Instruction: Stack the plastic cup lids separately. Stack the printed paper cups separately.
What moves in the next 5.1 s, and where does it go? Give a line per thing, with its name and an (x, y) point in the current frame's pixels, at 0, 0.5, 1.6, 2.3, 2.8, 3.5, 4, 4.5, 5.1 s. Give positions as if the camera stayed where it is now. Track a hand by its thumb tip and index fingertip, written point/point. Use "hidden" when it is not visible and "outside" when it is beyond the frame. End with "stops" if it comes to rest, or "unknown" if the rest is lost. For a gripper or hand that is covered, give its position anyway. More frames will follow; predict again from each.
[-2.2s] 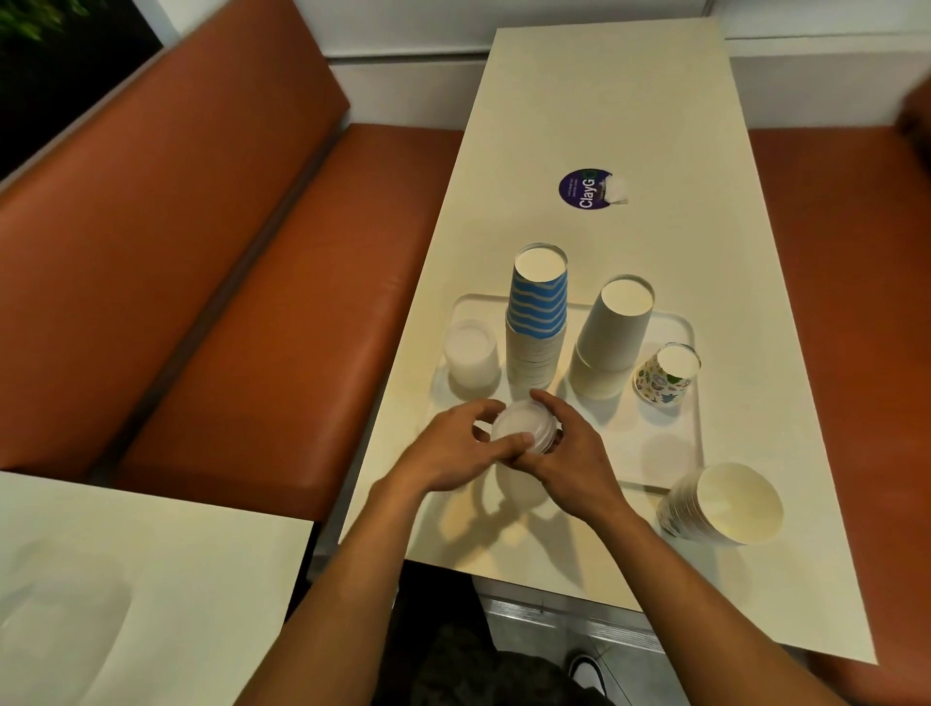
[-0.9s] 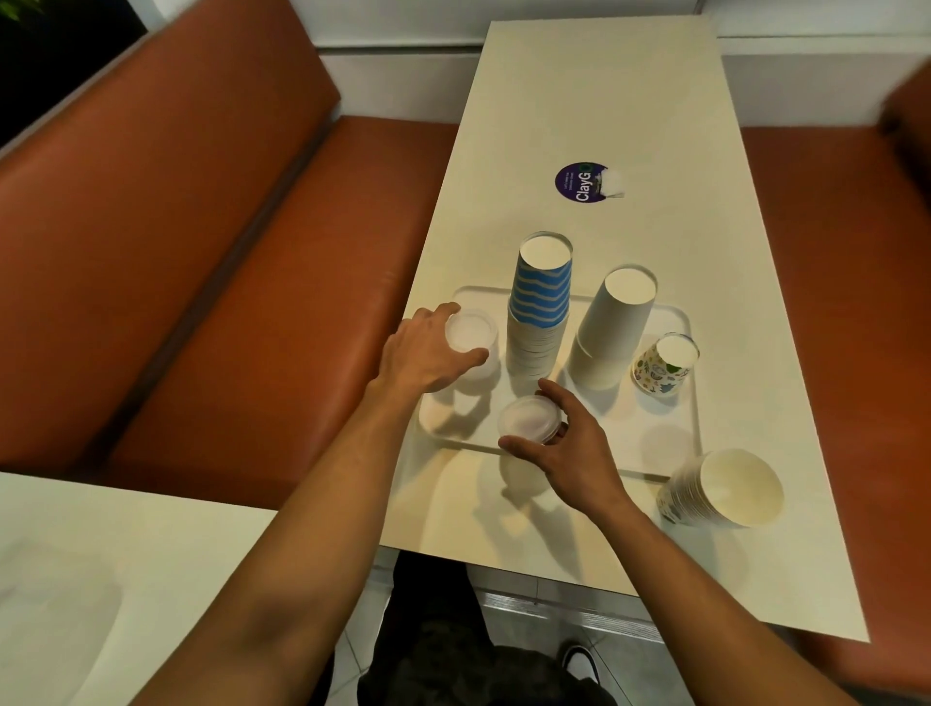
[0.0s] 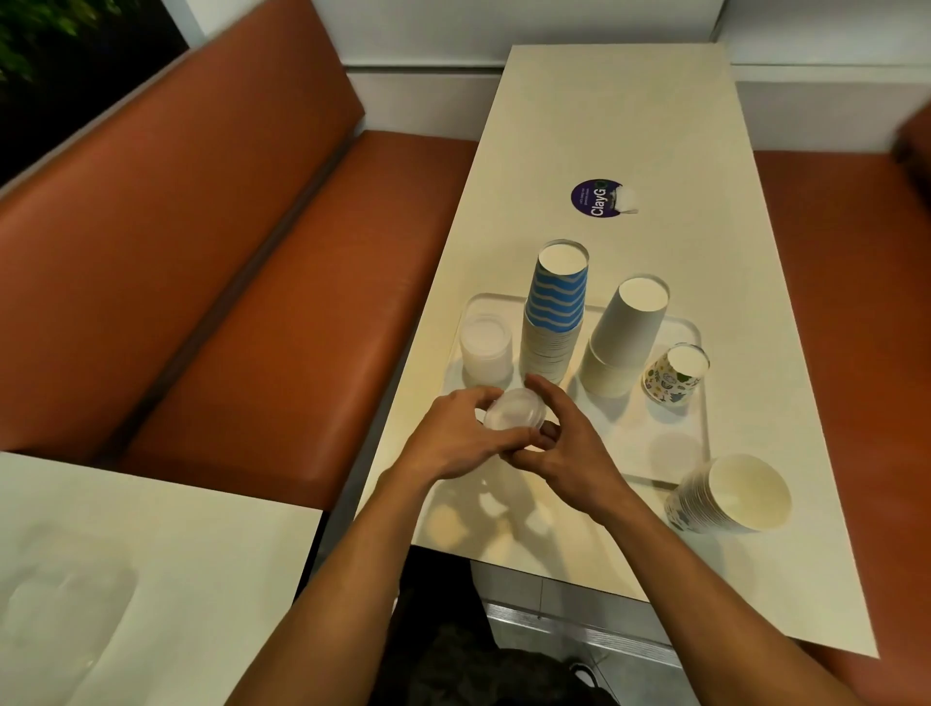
stack of translucent plastic lids: (518, 415) (524, 402) (518, 394) (483, 329) (486, 335) stops
translucent plastic lid: (514, 410) (482, 344) (487, 335) hidden hidden hidden hidden hidden hidden
stack of printed paper cups: (730, 495) (730, 495) (730, 495) (730, 495) (730, 495) (730, 495) (730, 495) (718, 480) (894, 433)
left hand: (538, 431)/(511, 396) (505, 360)/(466, 326) (530, 405)/(507, 364) (497, 354)/(475, 289) (491, 371)/(478, 294) (601, 475)/(576, 407) (693, 565)/(653, 477) (714, 541)/(681, 481) (827, 561)/(778, 493)
right hand: (505, 461)/(527, 379) (508, 434)/(540, 373) (502, 423)/(535, 363) (517, 424)/(550, 367) (520, 422)/(549, 372) (897, 465)/(878, 381) (807, 595)/(836, 485) (693, 532)/(722, 475) (889, 507)/(832, 432)

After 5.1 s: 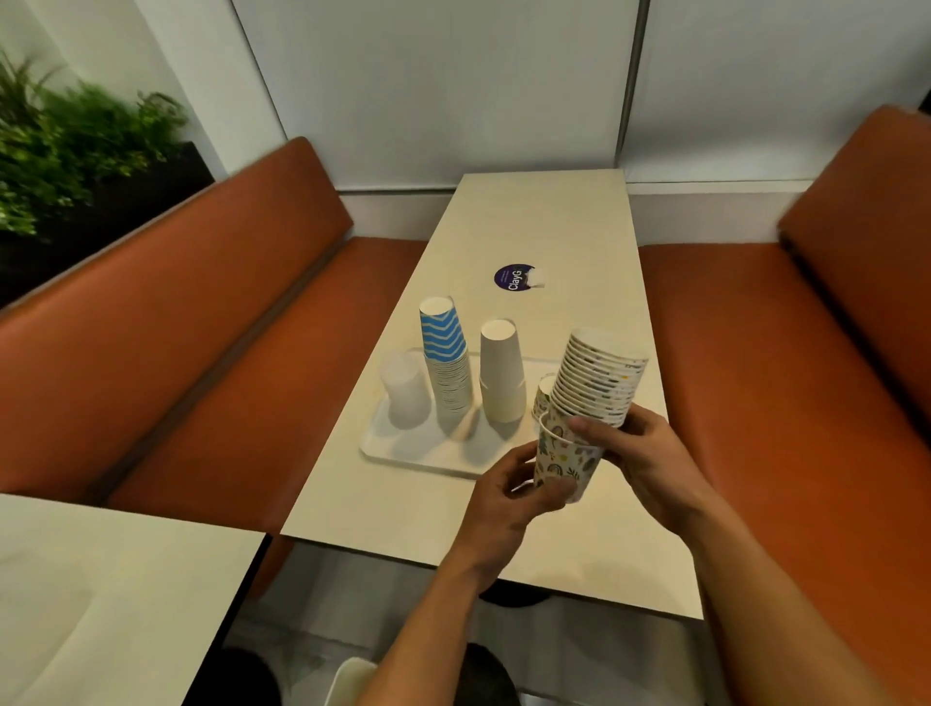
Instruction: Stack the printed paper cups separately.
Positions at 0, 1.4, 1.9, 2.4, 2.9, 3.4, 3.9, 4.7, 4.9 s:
stack of printed paper cups: (594, 387) (730, 442) (711, 430) (670, 422) (637, 452) (677, 416) (699, 369) (642, 372) (632, 385)
printed paper cup: (566, 456) (571, 391) (570, 402) (564, 393) (564, 393) (564, 393) hidden hidden hidden
printed paper cup: hidden hidden hidden (635, 457) (587, 457) (586, 399) (567, 382) (567, 365) (568, 360)
printed paper cup: hidden hidden hidden hidden hidden hidden (668, 351) (612, 363) (600, 378)
left hand: (571, 482)/(556, 447) (558, 385)/(559, 358) (563, 405)/(565, 364) (607, 452)/(618, 451) (586, 450)/(581, 432) (575, 384)/(563, 373) (569, 374)/(552, 351) (595, 352)/(585, 355) (591, 361)/(572, 364)
right hand: (578, 427)/(572, 395) (712, 469)/(719, 418) (698, 449)/(697, 411) (658, 446)/(653, 409) (647, 468)/(660, 394) (674, 437)/(680, 401) (712, 371)/(703, 363) (643, 379)/(645, 363) (637, 394)/(635, 375)

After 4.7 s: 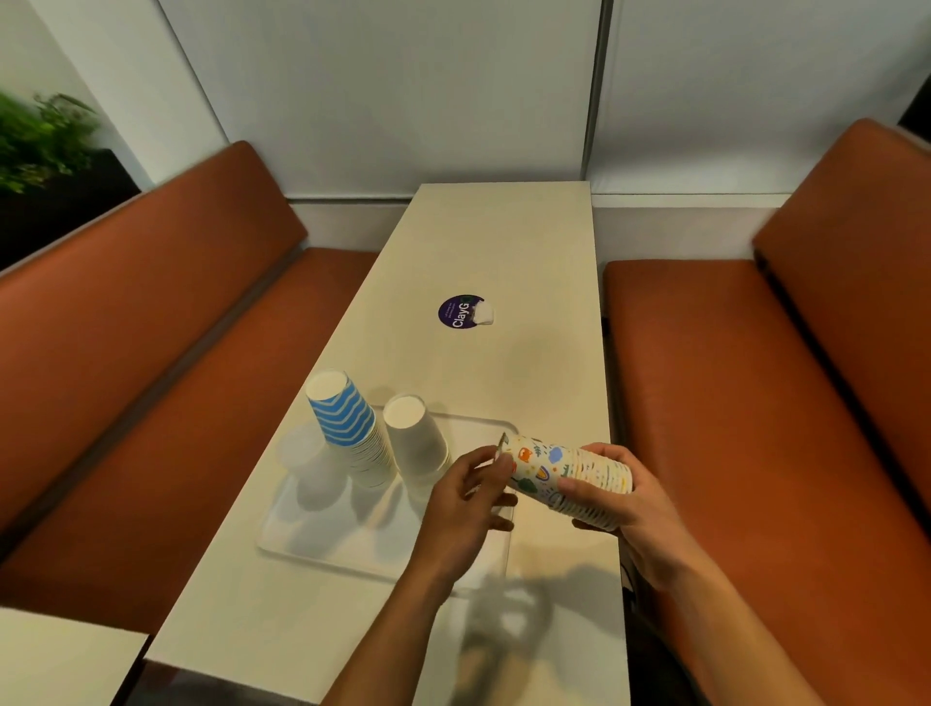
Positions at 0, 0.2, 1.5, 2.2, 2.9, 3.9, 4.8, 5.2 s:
stack of printed paper cups: (567, 479) (550, 505) (608, 494) (551, 536) (597, 500) (550, 523) (584, 476) (581, 444)
printed paper cup: (532, 466) (512, 493) (492, 476) (480, 480) hidden hidden hidden hidden
printed paper cup: hidden hidden (574, 471) (514, 523) (471, 461) (477, 472) hidden hidden
printed paper cup: hidden hidden hidden hidden (566, 481) (516, 508) (487, 476) (491, 469)
printed paper cup: hidden hidden hidden hidden hidden hidden (553, 458) (550, 434)
left hand: (507, 458)/(503, 451) (495, 481)/(485, 465) (500, 476)/(479, 440) (496, 530)/(491, 492) (481, 467)/(458, 416) (501, 496)/(492, 472) (484, 478)/(471, 434) (497, 475)/(479, 431)
right hand: (563, 500)/(576, 459) (550, 528)/(561, 479) (598, 499)/(620, 474) (551, 560)/(562, 497) (595, 513)/(608, 472) (552, 547)/(564, 493) (583, 484)/(597, 448) (583, 449)/(589, 423)

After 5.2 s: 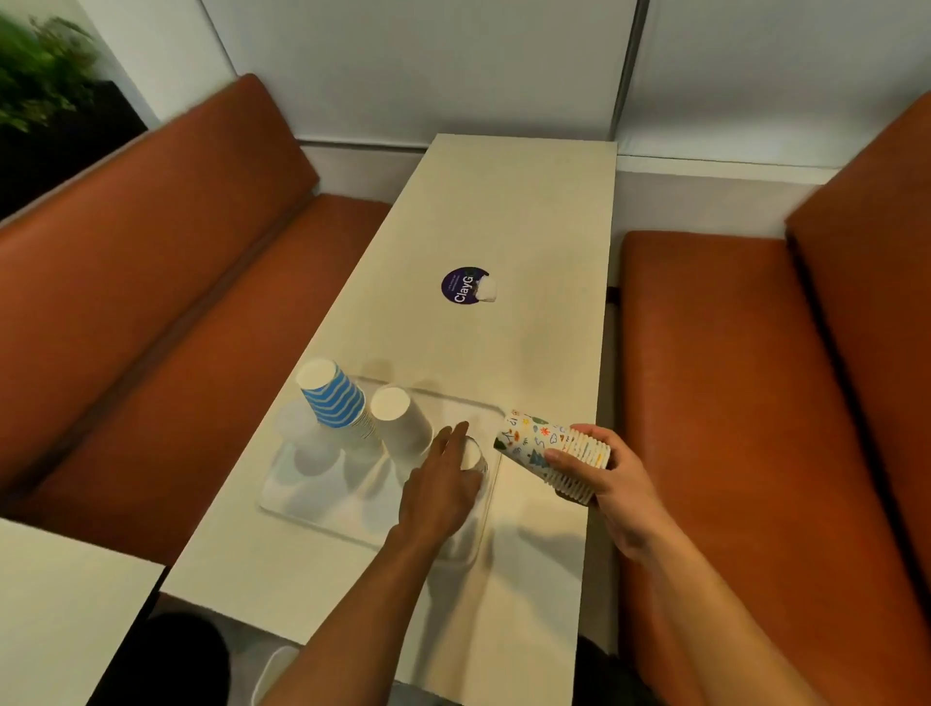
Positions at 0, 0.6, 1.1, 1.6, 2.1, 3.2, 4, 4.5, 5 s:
stack of printed paper cups: (553, 454) (527, 456) (563, 442) (561, 444) (546, 448) (561, 431) (546, 437) (531, 445) (570, 437)
printed paper cup: (525, 441) (499, 453) (437, 431) (471, 448) (468, 453) hidden hidden hidden hidden
printed paper cup: hidden hidden (539, 431) (538, 433) (523, 438) (459, 432) (469, 450) hidden hidden
printed paper cup: hidden hidden hidden hidden hidden (540, 420) (525, 427) (492, 439) (457, 432)
left hand: (476, 466)/(463, 422) (485, 436)/(489, 442) (451, 431)/(421, 409) (477, 450)/(459, 417) (465, 448)/(463, 419) (469, 422)/(441, 396) (470, 422)/(466, 413) (465, 422)/(470, 423) (466, 434)/(445, 401)
right hand: (552, 463)/(565, 431) (525, 467)/(528, 430) (559, 444)/(566, 419) (554, 449)/(565, 423) (537, 456)/(552, 425) (558, 441)/(571, 409) (546, 447)/(558, 415) (534, 460)/(536, 423) (570, 441)/(582, 414)

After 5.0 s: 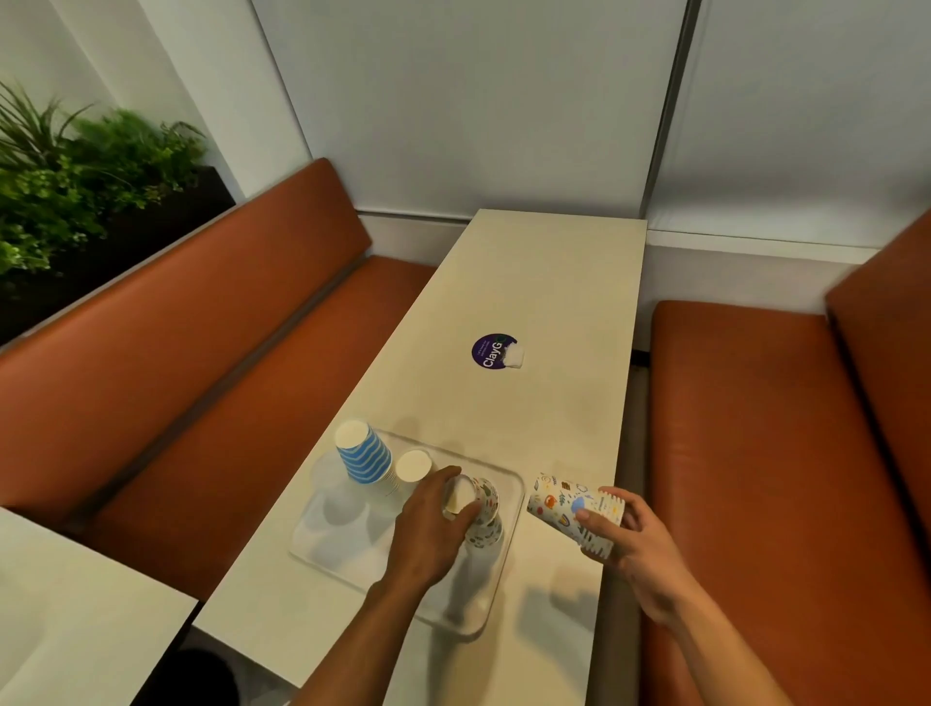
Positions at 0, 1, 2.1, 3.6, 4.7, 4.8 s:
stack of printed paper cups: (576, 514) (543, 520) (577, 498) (565, 503) (516, 521) (517, 522)
printed paper cup: (557, 502) (526, 513) (477, 500) hidden hidden hidden
printed paper cup: hidden hidden (562, 490) (469, 489) hidden hidden
printed paper cup: hidden hidden hidden (552, 496) (499, 519) (498, 520)
left hand: (479, 502)/(462, 468) (491, 504)/(491, 498) (483, 497)/(463, 465) (475, 487)/(457, 453) (527, 529)/(498, 482) (528, 531)/(502, 493)
right hand: (574, 520)/(591, 491) (551, 540)/(557, 495) (580, 508)/(594, 480) (572, 512)/(581, 482) (527, 542)/(525, 492) (530, 541)/(524, 490)

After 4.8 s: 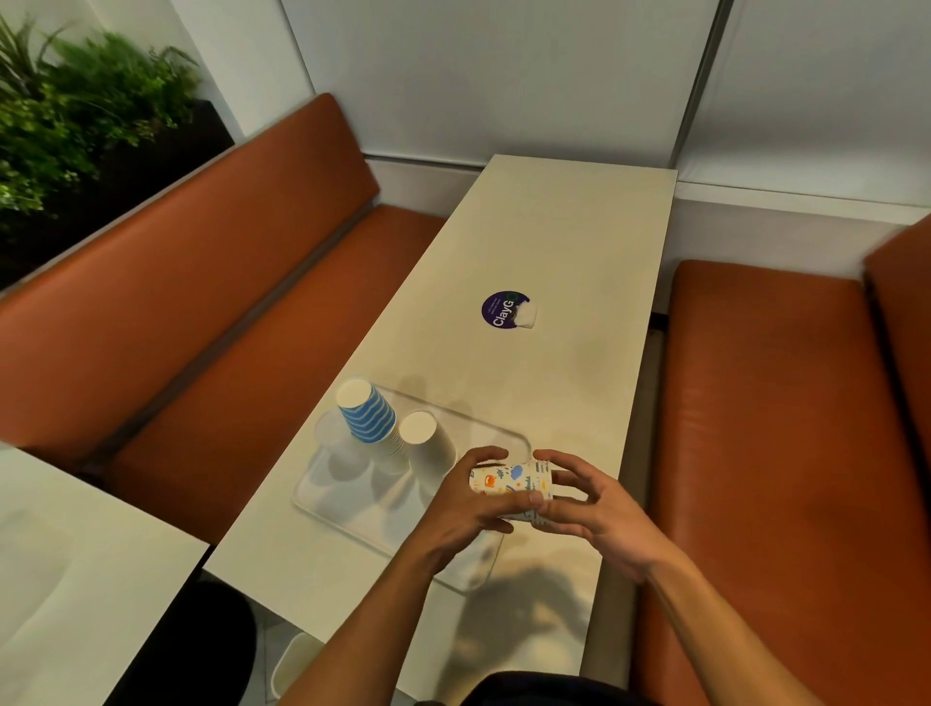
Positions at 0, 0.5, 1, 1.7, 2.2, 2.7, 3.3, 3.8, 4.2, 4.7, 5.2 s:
stack of printed paper cups: (524, 489) (579, 459) (581, 460) (570, 461) (543, 460) (577, 452) (574, 454) (548, 458) (570, 447) (589, 442) (551, 437)
printed paper cup: (503, 486) (458, 451) (495, 458) (497, 467) (491, 489) hidden hidden hidden hidden hidden hidden
printed paper cup: hidden (570, 455) (572, 456) (563, 457) (532, 456) (479, 434) (493, 461) (490, 465) (487, 469) hidden hidden
printed paper cup: hidden hidden hidden hidden hidden (571, 449) (568, 450) (540, 455) (496, 419) (488, 454) (484, 465)
left hand: (535, 499)/(508, 458) (495, 470)/(452, 435) (496, 472)/(487, 425) (505, 463)/(493, 427) (522, 436)/(508, 441) (486, 435)/(461, 396) (503, 464)/(484, 424) (516, 442)/(515, 452) (475, 406)/(462, 405) (498, 455)/(471, 428) (478, 471)/(464, 435)
right hand: (537, 510)/(532, 457) (584, 480)/(594, 442) (593, 478)/(599, 441) (584, 485)/(592, 440) (560, 493)/(560, 439) (589, 477)/(598, 443) (596, 475)/(600, 438) (568, 476)/(567, 437) (590, 472)/(591, 434) (602, 466)/(611, 441) (540, 473)/(551, 436)

